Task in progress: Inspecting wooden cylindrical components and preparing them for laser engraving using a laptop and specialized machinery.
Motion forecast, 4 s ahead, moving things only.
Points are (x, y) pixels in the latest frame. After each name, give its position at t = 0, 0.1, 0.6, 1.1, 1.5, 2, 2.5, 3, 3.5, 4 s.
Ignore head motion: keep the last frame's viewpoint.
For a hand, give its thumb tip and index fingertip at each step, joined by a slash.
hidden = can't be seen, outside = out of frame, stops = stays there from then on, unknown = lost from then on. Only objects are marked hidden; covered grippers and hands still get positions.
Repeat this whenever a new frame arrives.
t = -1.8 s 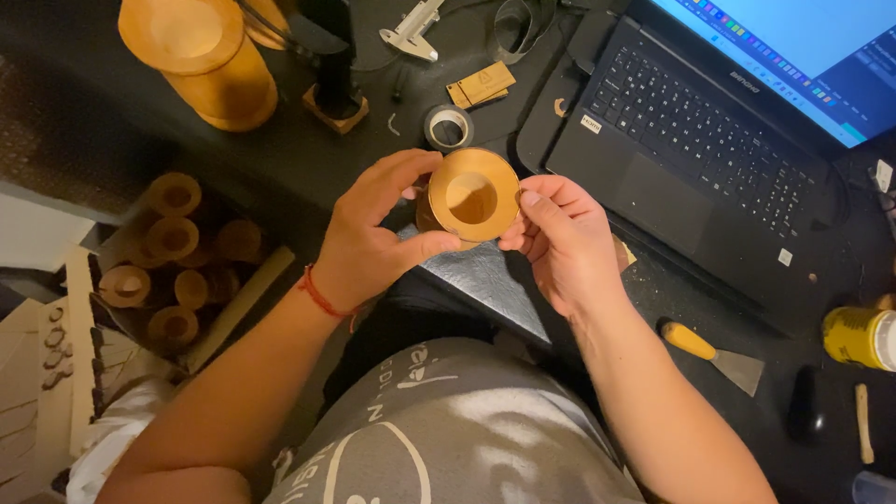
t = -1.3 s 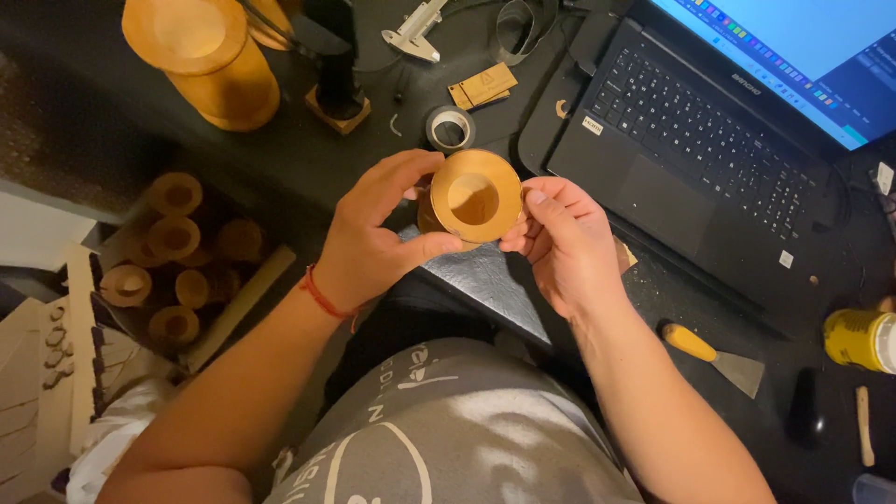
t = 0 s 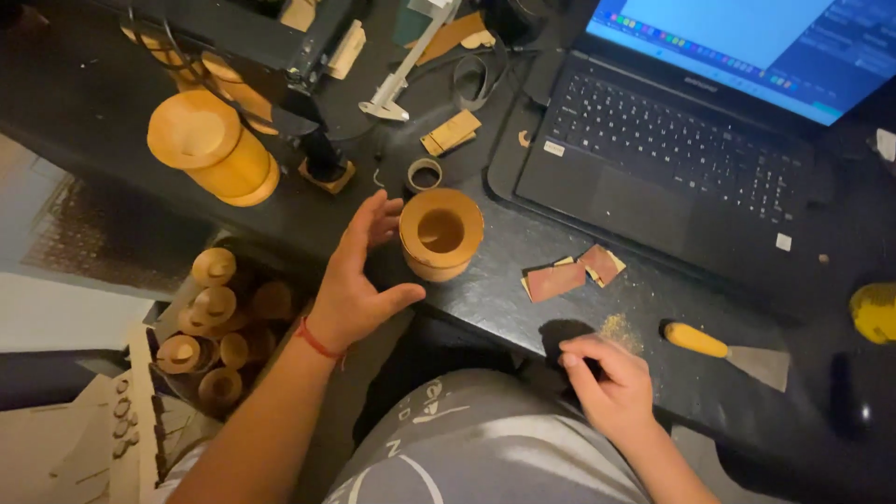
left hand: (422, 292)/(382, 195) (432, 291)/(383, 188) (439, 284)/(415, 198) (440, 288)/(417, 203) (437, 295)/(419, 200) (438, 292)/(409, 191) (456, 282)/(389, 163) (462, 283)/(394, 160) (463, 284)/(427, 182) (462, 287)/(396, 161)

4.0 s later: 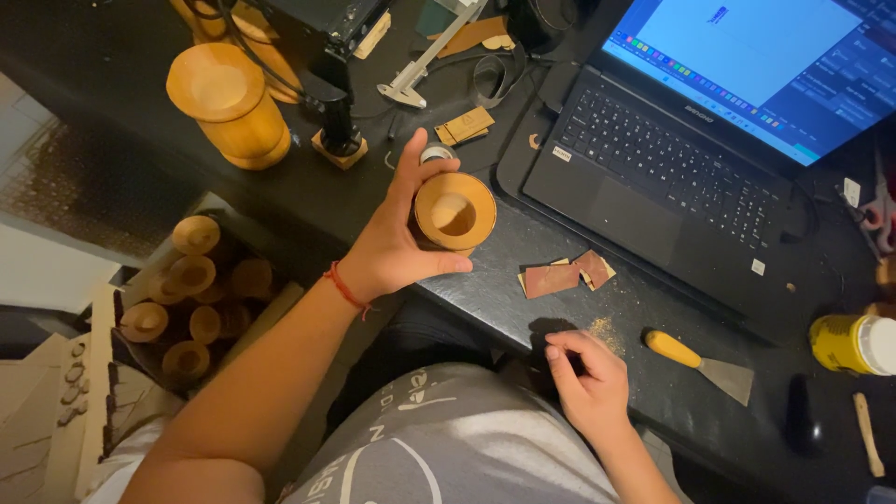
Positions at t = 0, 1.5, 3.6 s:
black tape roll: (437, 157) (437, 157) (479, 354)
left hand: (469, 269)/(423, 136) (424, 271)/(397, 191) (468, 380)/(478, 347)
right hand: (552, 348)/(547, 346) (553, 349)/(548, 348) (494, 355)/(494, 346)

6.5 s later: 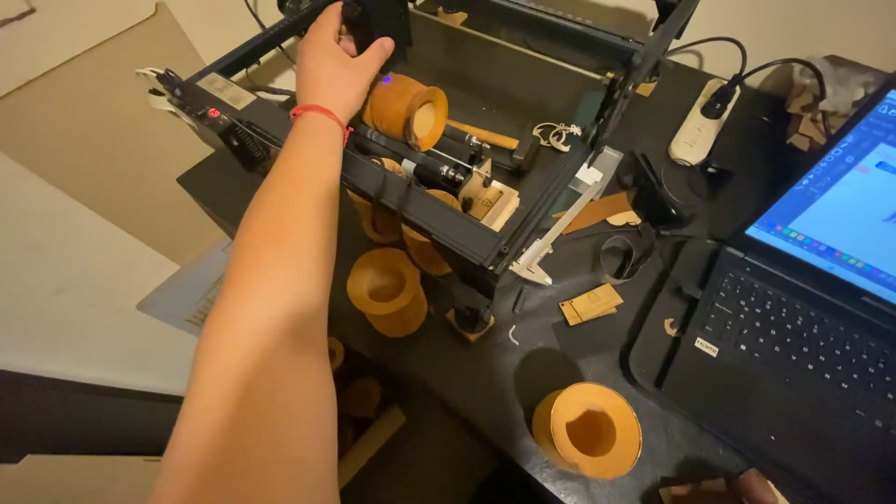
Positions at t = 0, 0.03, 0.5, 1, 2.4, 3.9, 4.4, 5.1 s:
left hand: (385, 41)/(370, 22) (384, 40)/(369, 20) (382, 40)/(366, 29) (341, 28)/(317, 57) outside outside/(609, 370) (621, 498)/(600, 373) (616, 489)/(586, 377)

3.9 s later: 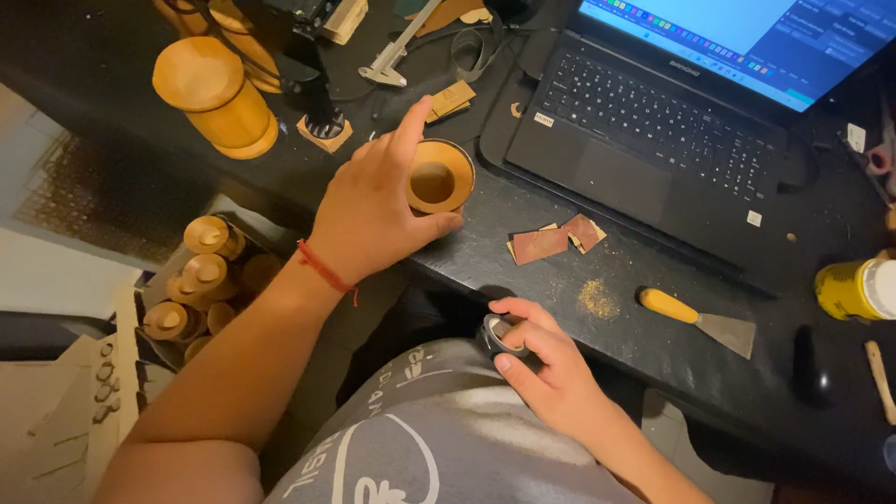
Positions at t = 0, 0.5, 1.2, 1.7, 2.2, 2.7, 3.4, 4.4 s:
left hand: (461, 224)/(430, 102) (457, 222)/(428, 114) (457, 223)/(424, 133) (458, 223)/(430, 136) (461, 221)/(439, 139) (460, 223)/(435, 135) (465, 229)/(473, 150) (459, 168)/(454, 89)

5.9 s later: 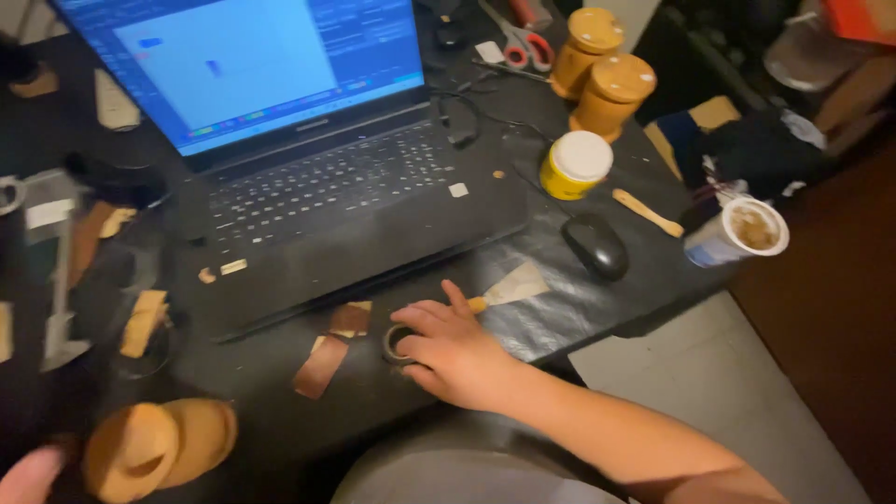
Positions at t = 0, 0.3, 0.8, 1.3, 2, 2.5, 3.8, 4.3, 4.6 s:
thin dark ring: hidden hidden hidden hidden hidden (16, 242) (145, 436) stops
left hand: (128, 405)/(78, 333) (155, 414)/(117, 329) (41, 496)/(35, 458) (91, 211)/(131, 196) (135, 135)/(134, 138) outside (81, 476)/(89, 455) stops
right hand: (405, 370)/(408, 353) (434, 366)/(432, 352) (509, 336)/(510, 339) (492, 339)/(492, 336) (490, 345)/(493, 350) (457, 361)/(455, 361) (188, 424)/(187, 387) (190, 432)/(191, 382) (189, 445)/(175, 384)

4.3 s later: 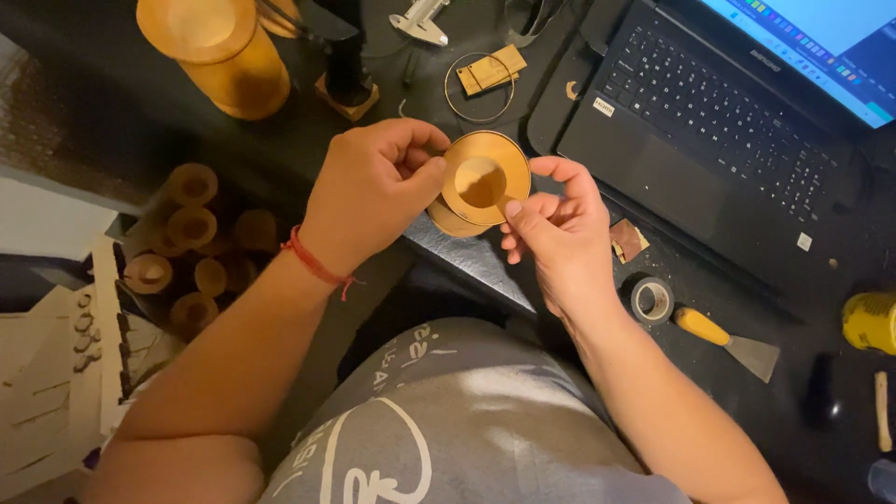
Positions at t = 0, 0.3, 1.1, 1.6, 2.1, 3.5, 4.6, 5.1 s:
left hand: (439, 162)/(446, 151) (445, 164)/(449, 150) (451, 155)/(450, 147) (452, 142)/(449, 147) (454, 146)/(454, 154) (448, 187)/(454, 140) (451, 196)/(444, 217) (456, 221)/(459, 141)
right hand: (508, 207)/(533, 169) (496, 215)/(528, 159) (499, 199)/(506, 141) (491, 194)/(496, 133) (530, 155)/(515, 140) (501, 197)/(516, 143) (495, 199)/(507, 146) (507, 190)/(511, 146)

